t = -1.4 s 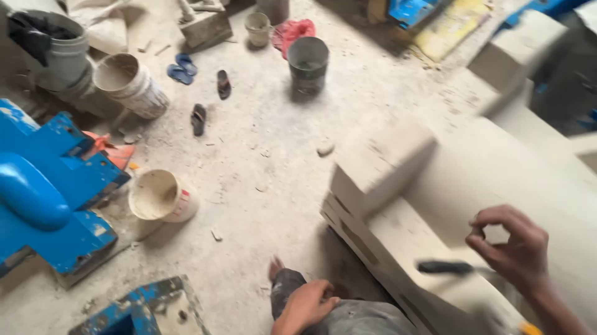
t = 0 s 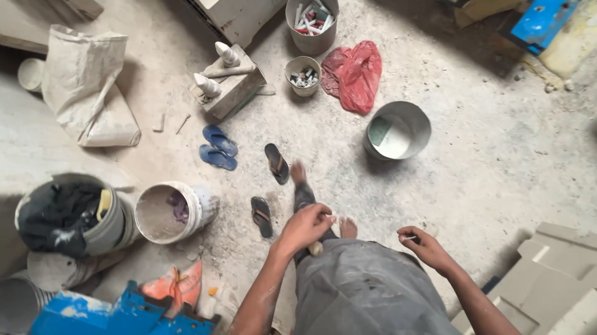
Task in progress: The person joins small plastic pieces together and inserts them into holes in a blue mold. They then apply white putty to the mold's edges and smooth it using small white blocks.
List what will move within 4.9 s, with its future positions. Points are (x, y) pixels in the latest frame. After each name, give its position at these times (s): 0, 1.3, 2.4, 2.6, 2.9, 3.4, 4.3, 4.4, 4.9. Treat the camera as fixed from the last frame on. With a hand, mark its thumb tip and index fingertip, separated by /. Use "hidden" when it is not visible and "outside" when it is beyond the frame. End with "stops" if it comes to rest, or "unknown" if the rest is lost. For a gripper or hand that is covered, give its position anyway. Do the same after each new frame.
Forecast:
short white plastic tube: hidden hidden (302, 69) (301, 69) (298, 67) (298, 68) (299, 61) (299, 60) (299, 56)
left hand: (335, 220)/(331, 212) (302, 85)/(300, 79) (300, 68)/(299, 69) (299, 68)/(299, 68) (298, 67)/(299, 67) (298, 66)/(298, 71) (302, 91)/(304, 89) (305, 89)/(305, 86) (301, 57)/(304, 60)
right hand: (402, 239)/(399, 236) (296, 82)/(293, 84) (304, 74)/(303, 75) (305, 75)/(303, 76) (307, 78)/(307, 78) (302, 72)/(303, 73) (306, 69)/(306, 72) stops

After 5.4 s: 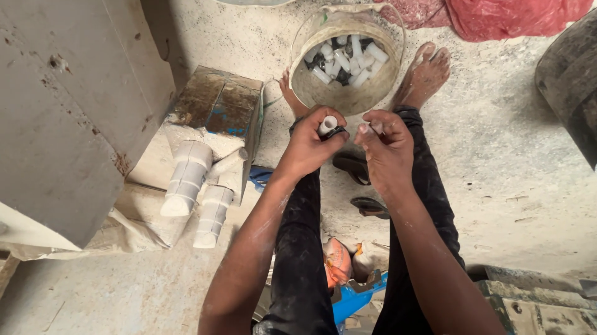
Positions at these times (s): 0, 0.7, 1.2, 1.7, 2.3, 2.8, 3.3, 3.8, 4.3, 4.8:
short white plastic tube: (328, 124) (335, 124) (336, 129) (312, 110) (315, 113) (322, 148) (285, 138) (280, 142) (276, 148) (249, 158)
small pinkish-white plastic plug: (375, 127) (347, 122) (356, 122) (349, 127) (368, 134) (366, 134) (343, 133) (332, 146) (328, 148) (316, 143)
small black plastic piece: (334, 133) hidden hidden (326, 137) (338, 137) (341, 136) (323, 131) (322, 143) (316, 140) (280, 151)
left hand: (346, 135)/(341, 125) (341, 135)/(334, 120) (337, 137)/(340, 113) (321, 113)/(336, 111) (331, 111)/(331, 108) (338, 150)/(324, 139) (321, 142)/(300, 136) (318, 154)/(293, 148) (315, 151)/(292, 150) (277, 161)/(259, 156)
right hand: (368, 130)/(372, 115) (355, 129)/(357, 116) (370, 124)/(364, 107) (352, 134)/(349, 117) (347, 142)/(358, 125) (346, 140)/(355, 126) (338, 142)/(342, 121) (331, 155)/(329, 134) (326, 156)/(324, 141) (313, 153)/(317, 132)

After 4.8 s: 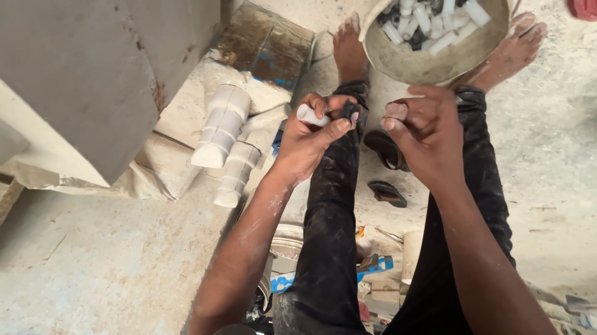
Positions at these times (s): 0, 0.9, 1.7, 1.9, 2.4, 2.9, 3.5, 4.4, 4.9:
short white plastic tube: (311, 115) (307, 128) (336, 127) (348, 129) (351, 123) (356, 119) (363, 129) (364, 123) (362, 119)
small pinkish-white plastic plug: (396, 111) (364, 122) (383, 124) (390, 122) (386, 120) (373, 124) (371, 129) (393, 113) (395, 111)
left hand: (343, 125)/(323, 116) (352, 128)/(325, 127) (359, 135)/(348, 114) (356, 136)/(350, 113) (359, 132)/(352, 109) (348, 128)/(349, 107) (355, 138)/(360, 115) (366, 137)/(364, 118) (361, 134)/(361, 114)
right hand: (390, 122)/(401, 97) (364, 136)/(364, 115) (376, 133)/(379, 116) (376, 134)/(383, 109) (376, 127)/(378, 107) (367, 136)/(374, 111) (367, 139)/(374, 118) (389, 125)/(394, 104) (388, 126)/(393, 99)

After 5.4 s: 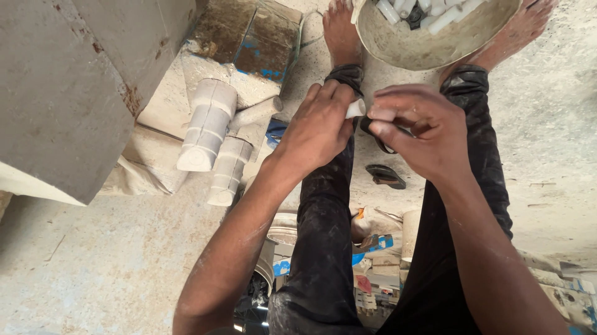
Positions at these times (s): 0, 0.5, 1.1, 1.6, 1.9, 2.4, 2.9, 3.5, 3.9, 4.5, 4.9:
short white plastic tube: (355, 109) (358, 114) (359, 115) (364, 118) (370, 127) (440, 190) (500, 181) (445, 161) (435, 130) (441, 120) (437, 121)
small pinkish-white plastic plug: (382, 114) (376, 115) (375, 117) (373, 117) (383, 121) (459, 179) (523, 175) (477, 151) (463, 124) (470, 109) (467, 108)
small black plastic piece: hidden hidden hidden hidden hidden hidden (457, 148) (455, 135) (440, 106) (441, 96) (436, 97)
left hand: (345, 124)/(349, 101) (339, 114)/(346, 102) (342, 117)/(349, 105) (354, 126)/(358, 105) (373, 142)/(379, 122) (458, 211)/(458, 174) (459, 162)/(457, 135) (447, 152)/(474, 123) outside outside outside/(411, 1)
right hand: (374, 126)/(378, 103) (372, 124)/(380, 99) (366, 129)/(372, 106) (371, 125)/(375, 108) (402, 137)/(401, 93) (451, 214)/(460, 170) (489, 176)/(511, 166) (463, 143)/(467, 145) (448, 108)/(457, 114) (451, 96)/(457, 105) (446, 95)/(453, 105)

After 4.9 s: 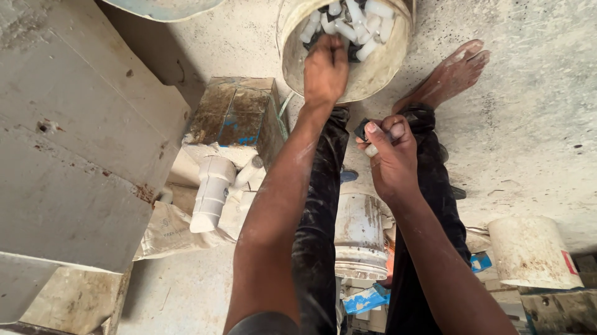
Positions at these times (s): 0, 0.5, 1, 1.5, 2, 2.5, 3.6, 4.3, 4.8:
short white plastic tube: (372, 150) (372, 153) (370, 152) (372, 152) (381, 153) (387, 159) (401, 156) (386, 163) hidden
small pinkish-white plastic plug: (396, 131) (396, 133) (394, 134) (397, 132) (408, 134) (415, 141) (435, 137) (415, 140) hidden
small black plastic piece: (363, 129) (363, 132) (362, 132) (365, 131) (374, 130) (380, 137) (398, 131) (378, 140) hidden
handful of white plastic pieces: hidden hidden hidden (318, 64) hidden hidden hidden (333, 30) (370, 199)
left hand: (338, 45)/(341, 47) (342, 14)/(337, 23) (342, 16)/(335, 28) (308, 50)/(323, 51) (327, 27)/(324, 37) (346, 14)/(340, 11) outside/(320, 2) outside/(325, 10) (375, 194)/(377, 182)
right hand: (371, 125)/(383, 132) (370, 131)/(382, 134) (368, 131)/(381, 135) (371, 127)/(384, 132) (383, 128)/(395, 134) (388, 133)/(400, 139) (406, 127)/(419, 134) (389, 134)/(400, 135) (407, 224)/(417, 223)

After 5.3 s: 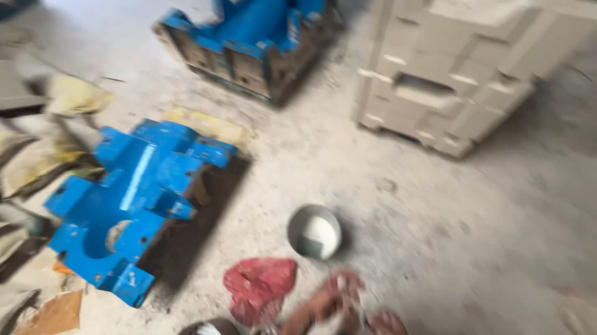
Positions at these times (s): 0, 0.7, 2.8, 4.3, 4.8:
short white plastic tube: hidden (556, 251) outside outside hidden
handful of white plastic pieces: (342, 287) (555, 153) hidden hidden hidden
left hand: (349, 287)/(355, 277) (553, 138)/(568, 141) unknown
right hand: (374, 313)/(378, 314) (563, 240)/(574, 247) outside outside unknown

